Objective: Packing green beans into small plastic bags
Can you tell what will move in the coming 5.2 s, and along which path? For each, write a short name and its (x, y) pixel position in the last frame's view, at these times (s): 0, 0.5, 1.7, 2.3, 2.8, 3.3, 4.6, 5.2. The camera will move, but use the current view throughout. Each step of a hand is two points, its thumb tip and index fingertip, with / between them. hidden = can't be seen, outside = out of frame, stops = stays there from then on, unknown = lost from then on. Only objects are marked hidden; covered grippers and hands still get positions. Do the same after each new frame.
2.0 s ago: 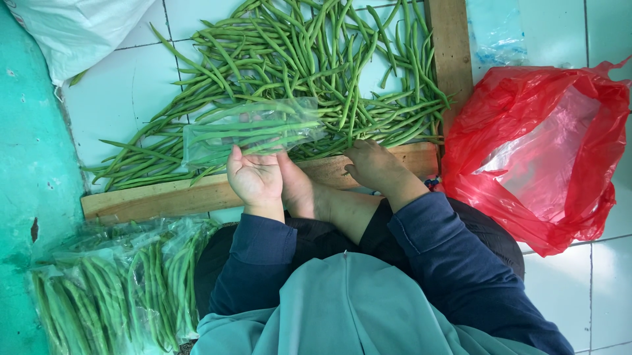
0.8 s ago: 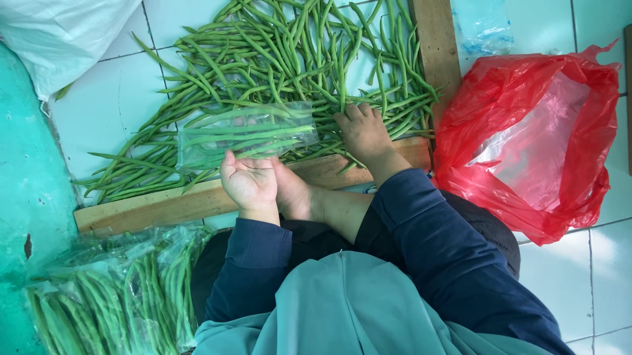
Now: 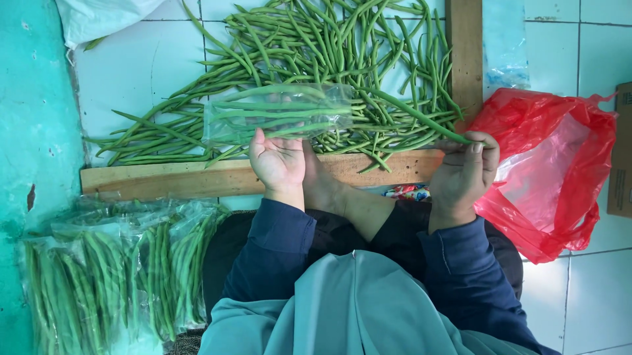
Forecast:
clear plastic bag of green beans: (278, 113) (286, 115) (316, 122) (327, 127) (324, 124) (337, 125) (295, 106) (256, 106)
single green bean: (417, 115) (384, 120) hidden hidden hidden hidden hidden hidden
left hand: (259, 134)/(265, 117) (267, 123)/(272, 105) (300, 144)/(304, 132) (321, 153)/(313, 137) (320, 150)/(307, 135) (333, 145)/(321, 121) (294, 124)/(284, 99) (258, 129)/(237, 104)
right hand: (479, 145)/(475, 139) (444, 130)/(434, 128) (377, 139)/(380, 127) (398, 128)/(403, 125) (395, 128)/(403, 123) (407, 122)/(412, 119) (389, 133)/(397, 115) (375, 143)/(375, 131)

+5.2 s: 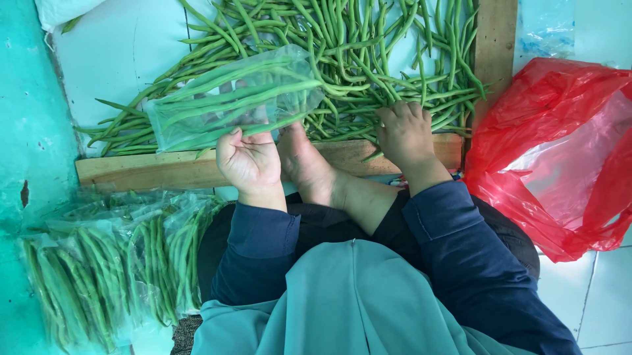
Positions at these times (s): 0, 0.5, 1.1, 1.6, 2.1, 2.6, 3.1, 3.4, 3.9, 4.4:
clear plastic bag of green beans: (235, 100) (244, 99) (247, 101) (273, 106) (303, 105) (316, 112) (335, 117) (338, 124) (411, 254) (406, 340)
single green bean: hidden (389, 90) (376, 93) (329, 126) (345, 130) hidden hidden hidden hidden hidden
left hand: (239, 126)/(213, 98) (246, 123)/(223, 92) (265, 127)/(227, 92) (282, 126)/(249, 94) (309, 138)/(299, 121) (326, 145)/(317, 127) (340, 153)/(336, 136) (339, 142)/(338, 121) (391, 244)/(393, 234) (391, 321)/(381, 298)
right hand: (380, 129)/(380, 115) (387, 125)/(391, 117) (406, 117)/(404, 109) (387, 140)/(371, 127) (401, 133)/(410, 131) (385, 134)/(399, 140) (381, 138)/(423, 114) (385, 146)/(396, 137) (455, 270)/(452, 271) outside

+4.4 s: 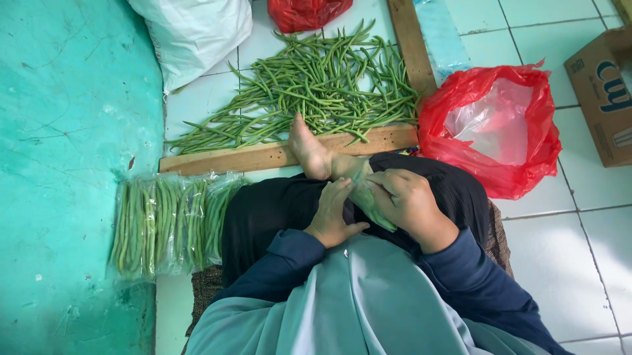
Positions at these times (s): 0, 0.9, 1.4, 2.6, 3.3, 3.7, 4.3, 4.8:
clear plastic bag of green beans: (365, 193) (334, 193) (338, 189) (355, 185) (355, 188) (362, 191) (364, 199) (341, 197)
left hand: (369, 223)/(351, 185) (342, 203)/(341, 191) (339, 202)/(335, 194) (347, 194)/(346, 186) (344, 198)/(343, 186) (351, 198)/(350, 187) (352, 184)/(358, 181) (330, 182)/(334, 185)
right hand: (369, 181)/(373, 180) (349, 192)/(347, 182) (348, 200)/(348, 192) (367, 169)/(368, 170) (355, 188)/(356, 179) (355, 187)/(359, 176) (360, 176)/(363, 162) (373, 174)/(367, 171)

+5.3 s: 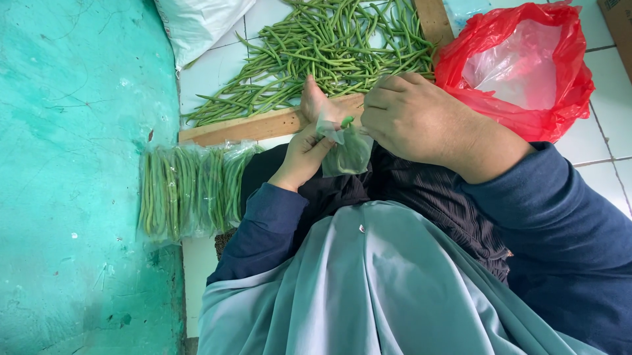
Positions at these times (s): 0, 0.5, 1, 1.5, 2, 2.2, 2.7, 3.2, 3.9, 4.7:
clear plastic bag of green beans: (345, 145) (328, 145) (308, 143) (224, 124) (151, 173) (151, 183) (169, 191) (167, 197) stops
left hand: (333, 132)/(340, 127) (314, 135)/(318, 134) (268, 152)/(267, 150) (173, 147)/(164, 140) (123, 204)/(119, 202) (138, 230)/(133, 227) (174, 227)/(155, 230) (221, 217)/(204, 213) (346, 167)/(346, 148) (472, 126)/(477, 112)
right hand: (364, 122)/(379, 124) (342, 132)/(337, 118) (312, 169)/(288, 136) (212, 130)/(204, 117) (148, 206)/(148, 205) (153, 230)/(152, 231) (189, 210)/(181, 202) (203, 208)/(192, 199) (420, 117)/(422, 104) (495, 112)/(515, 96)

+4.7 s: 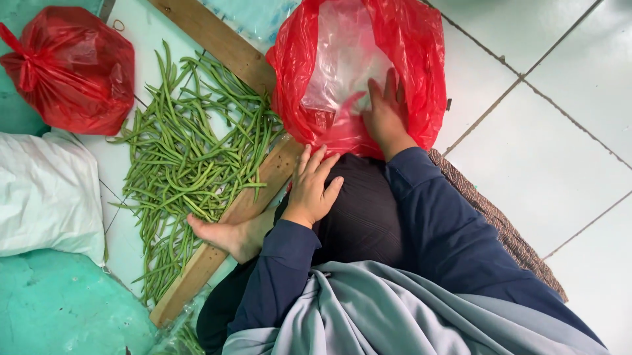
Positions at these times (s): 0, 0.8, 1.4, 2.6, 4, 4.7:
empty clear plastic bag: hidden hidden (346, 94) (243, 259) (188, 176) (170, 186)
left hand: (342, 179)/(338, 155) (349, 145)/(347, 125) (353, 131)/(355, 112) (245, 281)/(198, 275) (181, 202)/(181, 195) (166, 217)/(166, 208)
right hand: (363, 113)/(370, 82) (366, 118)/(368, 109) (368, 130)/(362, 120) (247, 218)/(244, 210) (202, 143)/(204, 147) (201, 147)/(205, 152)

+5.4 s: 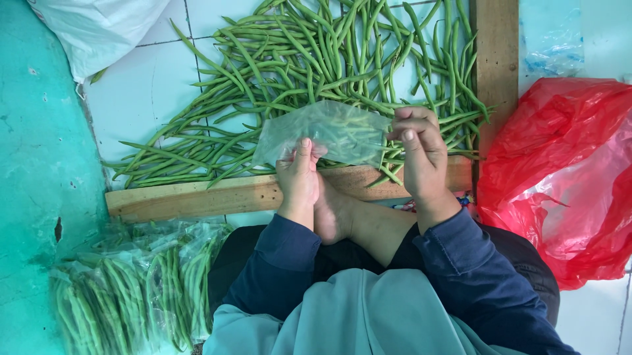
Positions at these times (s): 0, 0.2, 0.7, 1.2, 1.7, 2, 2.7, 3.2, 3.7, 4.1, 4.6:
empty clear plastic bag: (322, 136) (317, 132) (239, 114) (221, 116) (219, 118) (214, 119) (223, 111) (224, 119) (250, 111) (259, 115) (261, 119)
left hand: (307, 141)/(309, 144) (297, 141)/(297, 143) (209, 145)/(215, 143) (195, 149)/(196, 145) (196, 146)/(201, 143) (189, 153)/(209, 150) (203, 139)/(213, 139) (200, 146)/(209, 146) (217, 135)/(231, 137) (222, 135)/(236, 138) (227, 136)/(240, 137)
right hand: (411, 128)/(395, 130) (380, 138)/(373, 129) (350, 145)/(350, 133) (299, 130)/(303, 102) (402, 100)/(415, 81) (392, 47)/(397, 4) (282, 123)/(293, 84) (355, 185)/(352, 167) (353, 160)/(350, 149) (335, 187)/(321, 163) (358, 154)/(347, 138)

